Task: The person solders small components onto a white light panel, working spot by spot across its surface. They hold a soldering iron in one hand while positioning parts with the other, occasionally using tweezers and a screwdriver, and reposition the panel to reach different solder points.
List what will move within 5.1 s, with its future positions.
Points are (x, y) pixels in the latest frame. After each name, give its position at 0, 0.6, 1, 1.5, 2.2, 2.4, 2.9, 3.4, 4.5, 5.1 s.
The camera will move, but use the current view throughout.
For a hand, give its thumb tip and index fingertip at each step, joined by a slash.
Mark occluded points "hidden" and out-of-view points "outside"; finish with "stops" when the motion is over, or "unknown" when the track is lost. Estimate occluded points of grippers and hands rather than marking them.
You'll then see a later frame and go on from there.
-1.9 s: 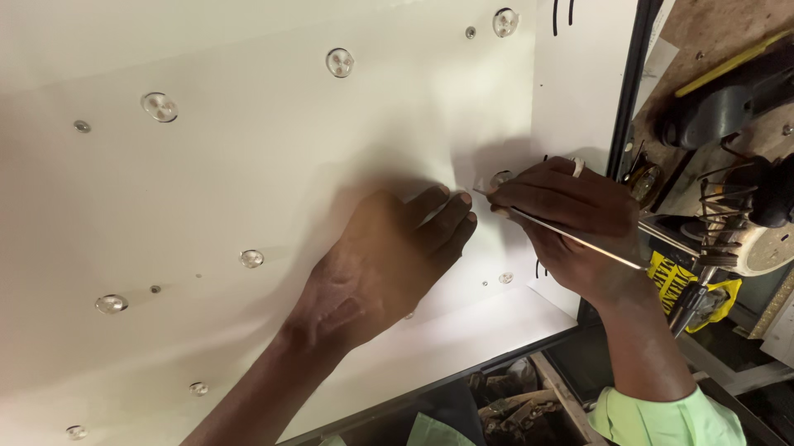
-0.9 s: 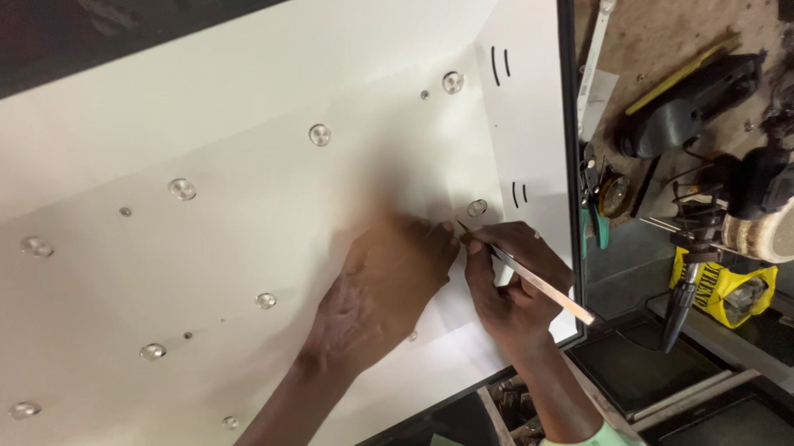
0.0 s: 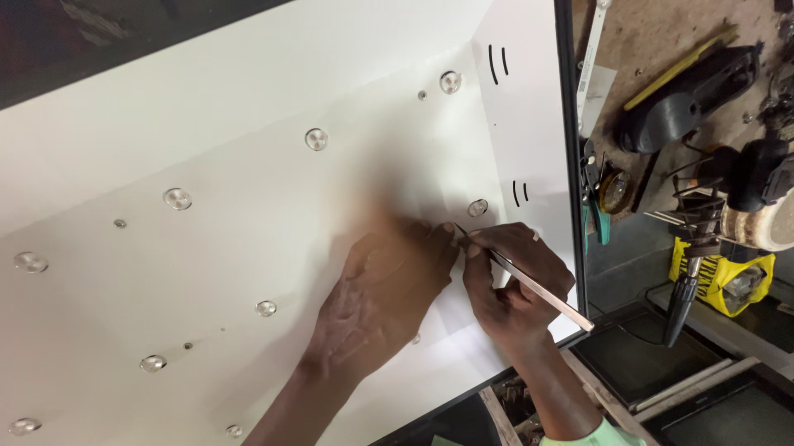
metal scalpel: (526, 279) (513, 277) (518, 277) (519, 282) (512, 276) (529, 271) (528, 273) (523, 270) (518, 263) (508, 258)
left hand: (362, 263)/(406, 240) (348, 262)/(393, 229) (369, 257)/(416, 234) (363, 255)/(413, 230) (352, 257)/(408, 237) (365, 252)/(415, 235) (367, 252)/(418, 231) (367, 251)/(420, 233) (426, 278)/(441, 241) (419, 280)/(442, 234)
right hand: (477, 238)/(477, 233) (469, 235)/(469, 234) (473, 230)/(471, 232) (474, 237)/(471, 234) (468, 231)/(468, 229) (478, 232)/(478, 227) (476, 231)/(475, 227) (471, 231)/(472, 230) (469, 230)/(469, 222) (465, 232)/(464, 223)

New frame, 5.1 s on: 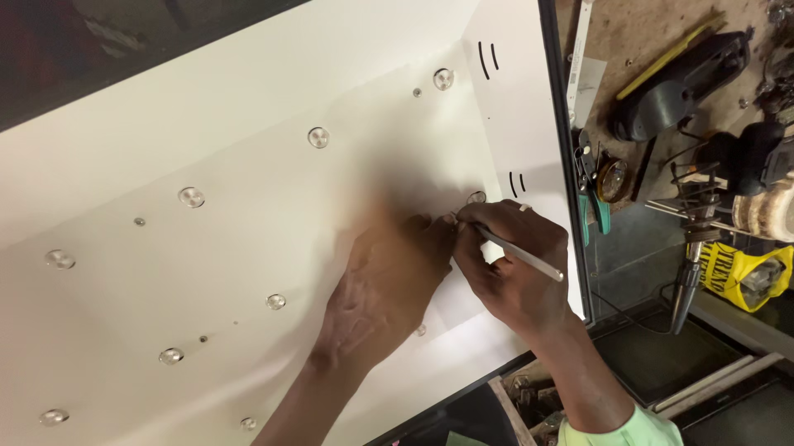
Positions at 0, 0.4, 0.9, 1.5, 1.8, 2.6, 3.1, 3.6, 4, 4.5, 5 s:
metal scalpel: (510, 249) (513, 245) (480, 239) (441, 251) (461, 245) (541, 222) (581, 18) (604, 17) (648, 13) stops
left hand: (424, 276)/(445, 230) (427, 273)/(444, 241) (427, 263)/(433, 241) (387, 260)/(392, 239) (367, 257)/(370, 241) (359, 254)/(364, 238) (359, 255)/(364, 238) (364, 253)/(370, 235) (366, 257)/(370, 238) (356, 274)/(361, 255) (404, 276)/(411, 258)
right hand: (467, 225)/(466, 217) (459, 221)/(459, 207) (449, 224)/(446, 229) (413, 234)/(414, 229) (414, 243)/(415, 242) (496, 181)/(490, 178) (564, 125)/(566, 118) (564, 68)/(577, 72) (610, 202)/(611, 181) (718, 152)/(719, 118) (696, 149)/(689, 121)

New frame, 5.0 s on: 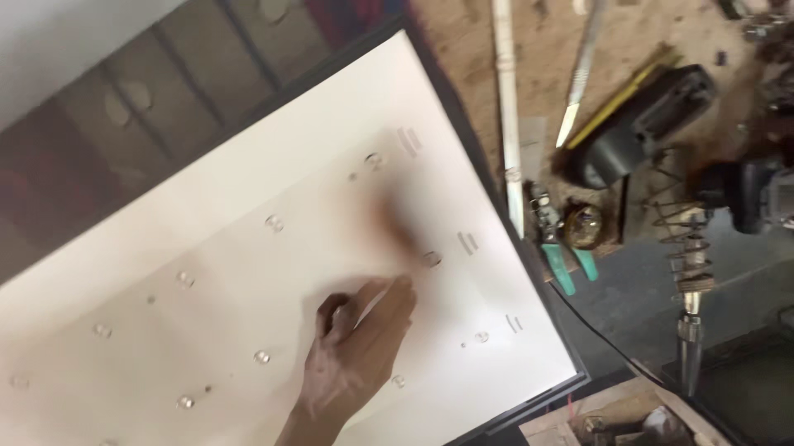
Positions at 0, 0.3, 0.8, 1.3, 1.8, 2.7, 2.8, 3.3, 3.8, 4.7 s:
left hand: (398, 323)/(403, 306) (407, 313)/(417, 286) (420, 308)/(431, 273) (431, 320)/(435, 298) (431, 318)/(435, 299) (436, 319)/(442, 298) (437, 319)/(443, 299) (435, 319)/(442, 300) (439, 316)/(446, 294) (443, 303)/(444, 286)
right hand: (719, 171)/(702, 141) (734, 223)/(745, 195) (462, 265)/(456, 260) (465, 255)/(475, 240) (467, 255)/(480, 246) (472, 242)/(469, 237) (467, 244)/(464, 240) (477, 241)/(469, 239) (477, 241)/(472, 246) (473, 230)/(474, 230)

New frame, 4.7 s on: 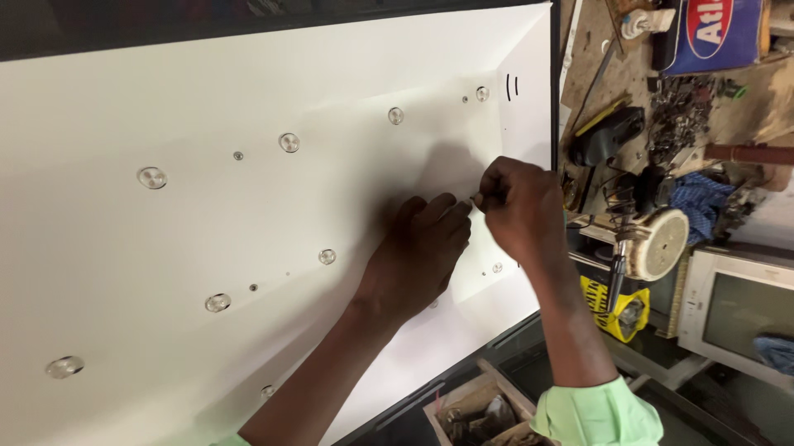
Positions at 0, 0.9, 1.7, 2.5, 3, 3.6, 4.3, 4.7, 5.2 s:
black-handled soldering iron: (620, 251) (620, 251) (620, 251) (666, 297) (621, 301) (618, 262) (621, 319) (552, 282) (535, 269)
left hand: (458, 245)/(459, 232) (460, 242)/(460, 221) (442, 242)/(446, 222) (415, 242)/(420, 225) (407, 239)/(414, 222) (423, 244)/(427, 226) (439, 245)/(443, 222) (446, 245)/(450, 221) (447, 245)/(451, 222)
right hand: (483, 192)/(487, 190) (467, 187)/(472, 186) (623, 292)/(628, 276) (659, 324)/(644, 326) (612, 323)/(602, 319) (603, 298)/(603, 284) (651, 353)/(616, 324) (569, 322)/(568, 302) (547, 309)/(552, 288)

